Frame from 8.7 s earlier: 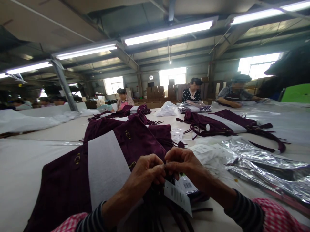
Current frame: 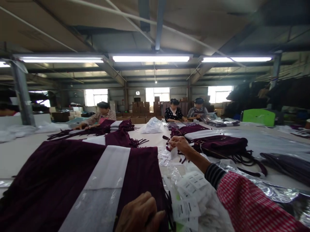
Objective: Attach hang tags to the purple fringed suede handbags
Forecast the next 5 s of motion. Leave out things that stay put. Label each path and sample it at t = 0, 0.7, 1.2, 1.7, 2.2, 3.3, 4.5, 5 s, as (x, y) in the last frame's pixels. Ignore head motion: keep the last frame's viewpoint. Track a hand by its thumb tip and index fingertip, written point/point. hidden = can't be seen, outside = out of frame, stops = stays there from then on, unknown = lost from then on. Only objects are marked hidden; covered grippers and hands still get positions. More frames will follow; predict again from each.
pink hang tag with ribbon loop: (170, 148) hidden hidden hidden outside hidden outside outside

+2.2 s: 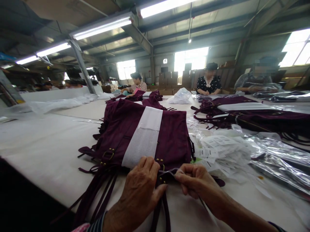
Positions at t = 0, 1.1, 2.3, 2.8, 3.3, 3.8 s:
pink hang tag with ribbon loop: (205, 208) hidden (178, 202) (176, 195) (165, 157) (161, 156)
left hand: (161, 181)/(161, 173) (158, 171)/(157, 164) (158, 154)/(151, 159) (150, 151)/(148, 152) (152, 158)/(147, 143) (155, 149)/(143, 142)
right hand: (174, 173)/(181, 183) (169, 170)/(174, 181) (164, 168)/(167, 178) (172, 185)/(169, 176) (163, 159)/(161, 163) (160, 160)/(165, 166)

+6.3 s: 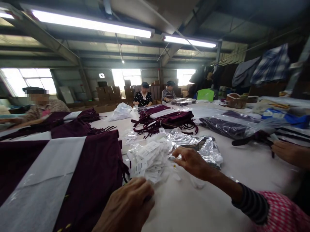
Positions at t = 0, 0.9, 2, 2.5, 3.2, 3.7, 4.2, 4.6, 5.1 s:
bunch of white barcode tags: (149, 160) (152, 153) (152, 152) (151, 152) (153, 153) (152, 157) (155, 156) stops
left hand: (150, 201)/(151, 204) (163, 154)/(163, 159) (172, 152)/(170, 160) (165, 150)/(162, 157) (156, 145)/(154, 151) (148, 136)/(148, 142) (156, 132)/(156, 138) (159, 124)/(158, 130) (145, 150)/(149, 150)
right hand: (175, 159)/(174, 159) (172, 167)/(174, 169) (174, 166)/(174, 168) (173, 169)/(174, 172) (175, 170)/(176, 174) (173, 155)/(176, 159) (173, 149)/(176, 154) (166, 139)/(169, 144) (169, 133)/(171, 138)

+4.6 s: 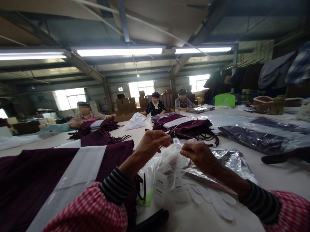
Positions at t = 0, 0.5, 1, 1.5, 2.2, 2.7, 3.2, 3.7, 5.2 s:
bunch of white barcode tags: (170, 171) (172, 170) (172, 172) (168, 176) (167, 172) (163, 171) (165, 170) (171, 183) (171, 183)
white barcode hang tag: hidden hidden hidden hidden hidden hidden (137, 150) (117, 175) outside
left hand: (173, 137)/(172, 142) (159, 163)/(163, 164) (166, 167)/(168, 166) (162, 152)/(160, 156) (158, 154)/(158, 157) (156, 145)/(150, 148) (140, 134)/(139, 128) (119, 160)/(120, 158) outside
right hand: (181, 152)/(185, 158) (184, 146)/(186, 152) (184, 153)/(188, 159) (182, 156)/(186, 163) (178, 157)/(183, 163) (177, 157)/(182, 163) (183, 160)/(187, 166) (204, 184)/(200, 177) outside

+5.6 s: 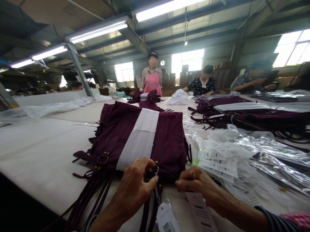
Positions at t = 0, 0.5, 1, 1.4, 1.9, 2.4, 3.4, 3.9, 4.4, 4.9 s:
white barcode hang tag: (201, 213) (192, 211) (194, 213) (201, 216) (203, 216) (194, 214) (186, 214) (177, 181) (168, 164) (171, 178)
left hand: (154, 177)/(154, 169) (147, 168)/(152, 168) (152, 170)/(153, 173) (156, 183)/(153, 180) (156, 180)/(150, 175) (153, 165)/(150, 169) (165, 158)/(162, 162) (170, 178)/(169, 178) (163, 162)/(162, 163) (171, 159)/(168, 164)
right hand: (177, 183)/(184, 194) (171, 188)/(177, 200) (168, 187)/(176, 200) (178, 186)/(178, 193) (178, 189)/(178, 194) (165, 189)/(169, 198) (190, 188)/(180, 179) (172, 172)/(173, 177) (167, 150)/(167, 154) (170, 151)/(165, 151)

